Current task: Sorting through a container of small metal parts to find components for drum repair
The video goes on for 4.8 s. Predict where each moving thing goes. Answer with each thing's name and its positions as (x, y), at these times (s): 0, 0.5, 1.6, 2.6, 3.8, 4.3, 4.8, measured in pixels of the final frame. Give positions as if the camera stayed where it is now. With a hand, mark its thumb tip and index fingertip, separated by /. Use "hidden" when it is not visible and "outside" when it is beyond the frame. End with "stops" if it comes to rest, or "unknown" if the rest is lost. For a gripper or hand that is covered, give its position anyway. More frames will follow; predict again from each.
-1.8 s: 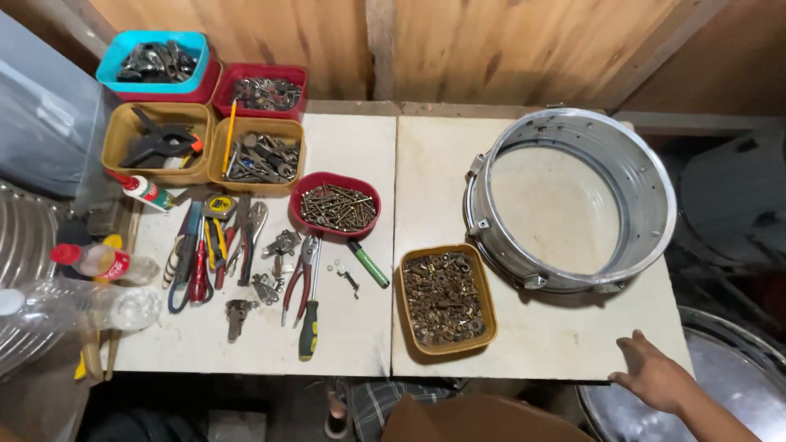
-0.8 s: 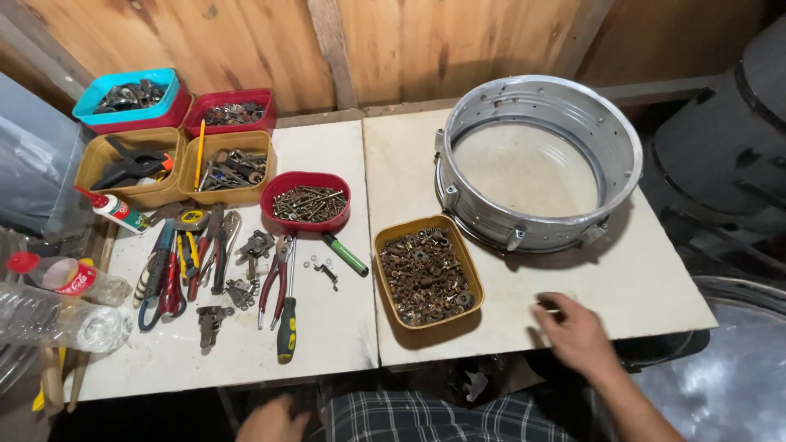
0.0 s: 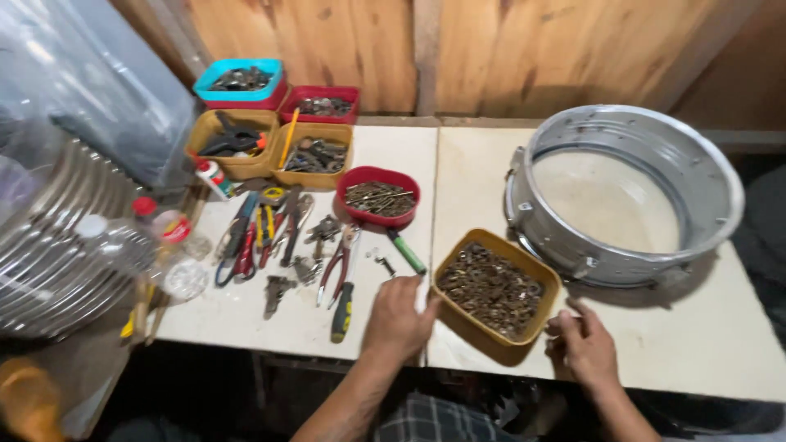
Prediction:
yellow plastic tub of rusty nuts and washers: (494, 290) (465, 293) (484, 293) (475, 305) stops
left hand: (438, 299)/(420, 276) (439, 305)/(427, 273) (448, 289)/(433, 276) (455, 345)/(437, 312) (492, 334)/(493, 304) (512, 303)/(505, 275) (503, 330)/(488, 298)
right hand: (565, 312)/(567, 301) (534, 329)/(536, 323) (537, 320)/(537, 321) (540, 283)/(543, 282) (529, 294)/(533, 268) (528, 293)/(537, 270) (526, 297)/(528, 280)

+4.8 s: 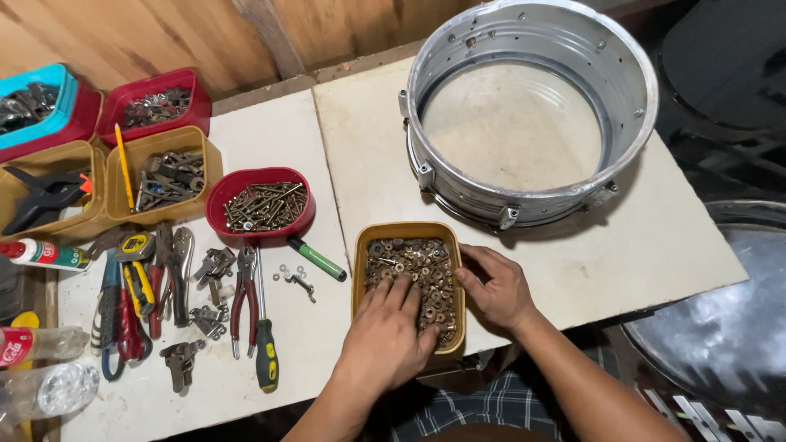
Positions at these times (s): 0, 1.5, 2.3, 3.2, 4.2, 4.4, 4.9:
left hand: (441, 324)/(419, 285) (423, 348)/(415, 306) (429, 301)/(424, 269) (428, 342)/(417, 306) (426, 311)/(417, 278) (429, 323)/(416, 282) (436, 346)/(418, 305)

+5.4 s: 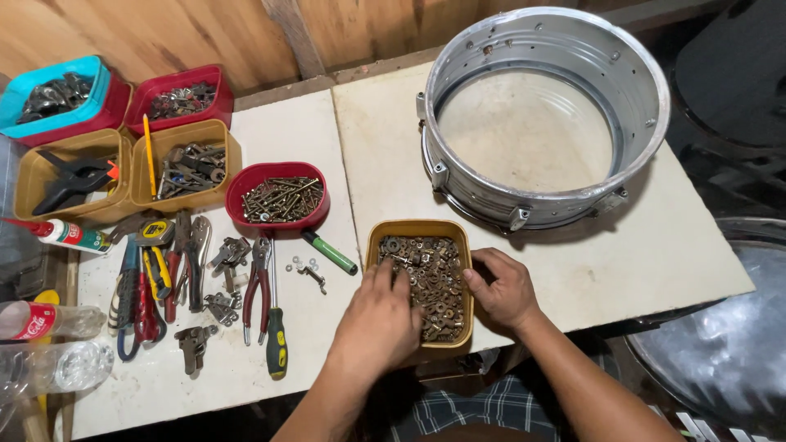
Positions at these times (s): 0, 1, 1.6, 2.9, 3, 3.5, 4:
left hand: (421, 308)/(404, 271) (459, 329)/(422, 291) (465, 316)/(422, 270) (465, 312)/(411, 274) (464, 315)/(410, 279) (484, 358)/(429, 305) (467, 296)/(409, 261)

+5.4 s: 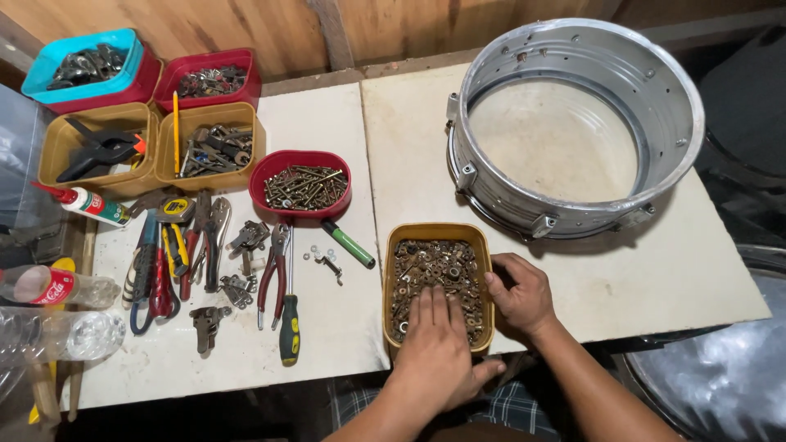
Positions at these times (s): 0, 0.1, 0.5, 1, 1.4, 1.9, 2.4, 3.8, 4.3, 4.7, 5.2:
left hand: (506, 362)/(455, 295) (506, 370)/(457, 302) (508, 356)/(459, 291) (515, 310)/(459, 270) (513, 305)/(463, 267) (499, 295)/(443, 256) (514, 358)/(459, 295) (399, 250)/(396, 240) (497, 318)/(445, 276) (494, 331)/(454, 295) (495, 326)/(454, 292)

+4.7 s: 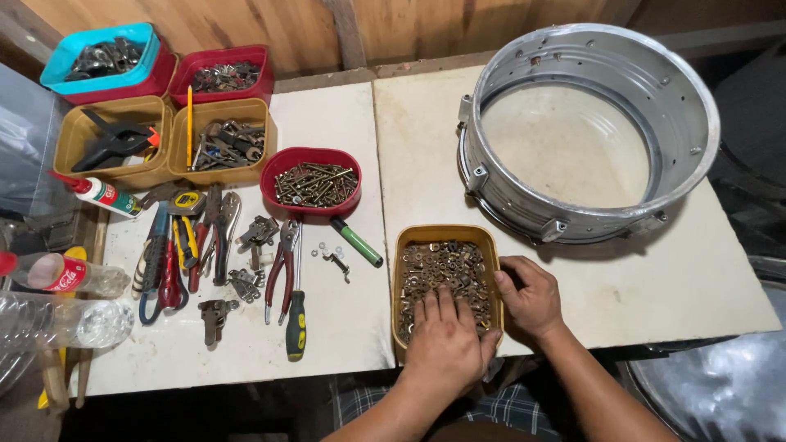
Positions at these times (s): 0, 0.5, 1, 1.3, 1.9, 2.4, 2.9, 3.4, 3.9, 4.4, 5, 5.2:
left hand: (499, 333)/(460, 296) (501, 328)/(460, 293) (504, 318)/(452, 280) (526, 362)/(466, 290) (510, 348)/(469, 303) (509, 359)/(471, 297) (513, 358)/(476, 310) (511, 358)/(483, 317) (494, 346)/(489, 319) (507, 351)/(491, 315) (524, 351)/(450, 289) (524, 349)/(458, 297)

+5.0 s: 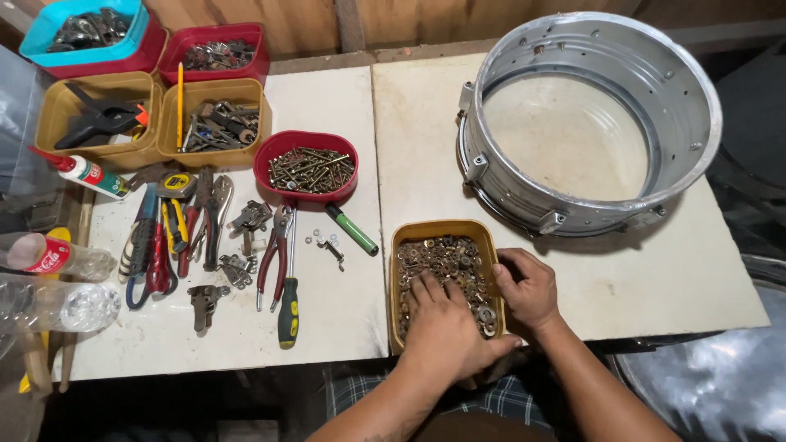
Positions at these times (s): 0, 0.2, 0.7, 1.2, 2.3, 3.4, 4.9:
yellow plastic tub of rusty nuts and washers: (447, 286) (446, 286) (447, 286) (449, 286) (442, 275) (426, 254) (423, 259)
left hand: (519, 339)/(446, 277) (519, 338)/(454, 286) (516, 342)/(465, 299) (520, 337)/(448, 271) (513, 327)/(451, 270) (471, 327)/(425, 271) (469, 328)/(417, 275)
right hand: (496, 265)/(497, 254) (496, 265)/(495, 254) (496, 264)/(495, 252) (497, 263)/(495, 253) (491, 252)/(488, 245) (475, 236)/(471, 234) (471, 237)/(469, 232)

